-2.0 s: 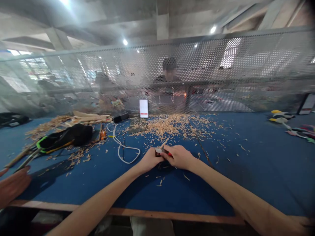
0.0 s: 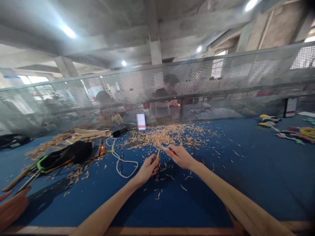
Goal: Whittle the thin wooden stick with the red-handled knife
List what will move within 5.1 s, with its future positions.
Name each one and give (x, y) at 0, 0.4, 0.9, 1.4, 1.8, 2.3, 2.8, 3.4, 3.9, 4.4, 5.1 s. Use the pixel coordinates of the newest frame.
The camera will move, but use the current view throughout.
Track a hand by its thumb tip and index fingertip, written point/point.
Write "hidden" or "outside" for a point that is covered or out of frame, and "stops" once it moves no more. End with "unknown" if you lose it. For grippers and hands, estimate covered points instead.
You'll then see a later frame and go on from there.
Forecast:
red-handled knife: (170, 149) (175, 149) (175, 150) (176, 152) (174, 151) (166, 160) (167, 158) (166, 156) (164, 158) (166, 157) (168, 159)
left hand: (162, 157)/(158, 162) (163, 160)/(160, 166) (160, 160)/(160, 162) (153, 152)/(155, 155) (161, 160)/(164, 166) (157, 157)/(159, 163) (160, 156)/(157, 163) (158, 157)/(158, 161) (160, 157)/(157, 162) (160, 158)/(158, 163) (162, 159)/(161, 165)
right hand: (165, 149)/(166, 153) (163, 152)/(166, 155) (163, 152)/(165, 155) (164, 149)/(166, 155) (164, 148)/(166, 152) (159, 160)/(162, 163) (162, 158)/(165, 161) (161, 158)/(165, 161) (161, 157)/(162, 159) (162, 159)/(162, 158) (162, 160)/(165, 161)

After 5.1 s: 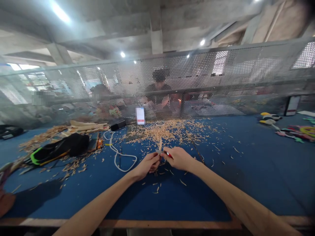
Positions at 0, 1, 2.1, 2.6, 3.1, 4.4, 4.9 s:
left hand: (162, 154)/(161, 159) (162, 152)/(158, 159) (157, 148)/(153, 157) (159, 149)/(153, 158) (158, 151)/(156, 156) (158, 151)/(152, 159) (158, 152)/(152, 160)

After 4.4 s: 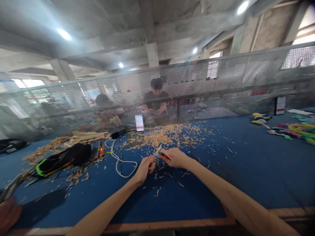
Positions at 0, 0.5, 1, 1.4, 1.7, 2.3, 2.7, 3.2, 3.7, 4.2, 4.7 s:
left hand: (156, 155)/(151, 164) (156, 156)/(152, 164) (157, 155)/(153, 163) (156, 155)/(154, 161) (159, 158)/(156, 161) (157, 155)/(154, 163) (159, 156)/(158, 158) (158, 155)/(156, 160) stops
right hand: (160, 157)/(161, 155) (161, 157)/(162, 154) (158, 156)/(161, 157) (159, 157)/(161, 157) (159, 160)/(162, 159) (160, 161)/(163, 161) stops

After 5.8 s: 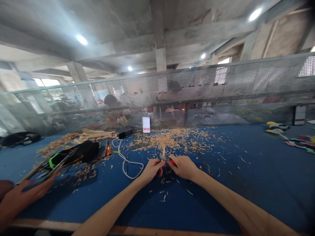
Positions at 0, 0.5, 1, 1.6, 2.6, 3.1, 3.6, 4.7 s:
thin wooden stick: (163, 154) (165, 154) (165, 157) (163, 157) (163, 156) (163, 158) (163, 159) (163, 163)
left hand: (167, 160)/(164, 169) (164, 158)/(161, 167) (160, 161)/(160, 168) (160, 160)/(159, 166) (161, 160)/(161, 166) stops

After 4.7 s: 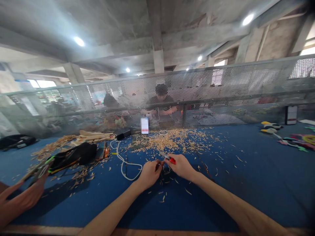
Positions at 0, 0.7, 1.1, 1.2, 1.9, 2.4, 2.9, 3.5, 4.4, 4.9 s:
thin wooden stick: (161, 163) (160, 164) (160, 164) (161, 165) (161, 167) (161, 168) (161, 167) (165, 161) (164, 157) (164, 159)
left hand: (162, 162)/(162, 167) (162, 163)/(160, 169) (161, 165)/(161, 168) (162, 165)/(162, 167) (162, 171)/(164, 173) (162, 169)/(164, 169) (163, 166)/(166, 163) (169, 164)/(166, 170) (164, 161)/(163, 170) (165, 162)/(163, 172)
right hand: (165, 160)/(167, 163) (166, 164)/(172, 167) (164, 164)/(173, 168) (165, 164)/(173, 167) (166, 166)/(167, 168) (167, 167)/(169, 170) (163, 161)/(172, 169) (165, 157)/(167, 161) (167, 163)/(170, 164) (169, 162)/(171, 162)

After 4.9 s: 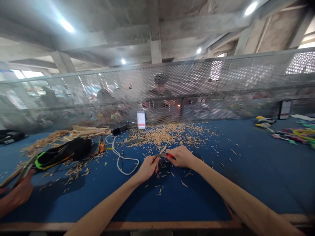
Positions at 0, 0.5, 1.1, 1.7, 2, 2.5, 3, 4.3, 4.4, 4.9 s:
red-handled knife: (168, 155) (191, 138) (168, 157) (180, 142) (165, 157) (186, 137) (171, 150) (169, 157) stops
left hand: (162, 157)/(160, 166) (161, 158)/(160, 165) (161, 157)/(160, 165) (160, 155)/(158, 161) (160, 156)/(158, 162) (159, 158)/(161, 161) (160, 159)/(163, 159) (162, 158)/(162, 162) (163, 158)/(162, 163) (164, 159)/(163, 165)
right hand: (165, 157)/(168, 156) (187, 138)/(188, 140) (164, 158)/(168, 159) (178, 142)/(181, 144) (161, 157)/(164, 157) (181, 137)/(186, 142) (166, 150)/(170, 154) (164, 157)/(167, 161) (164, 157)/(167, 161) (166, 158)/(171, 159)

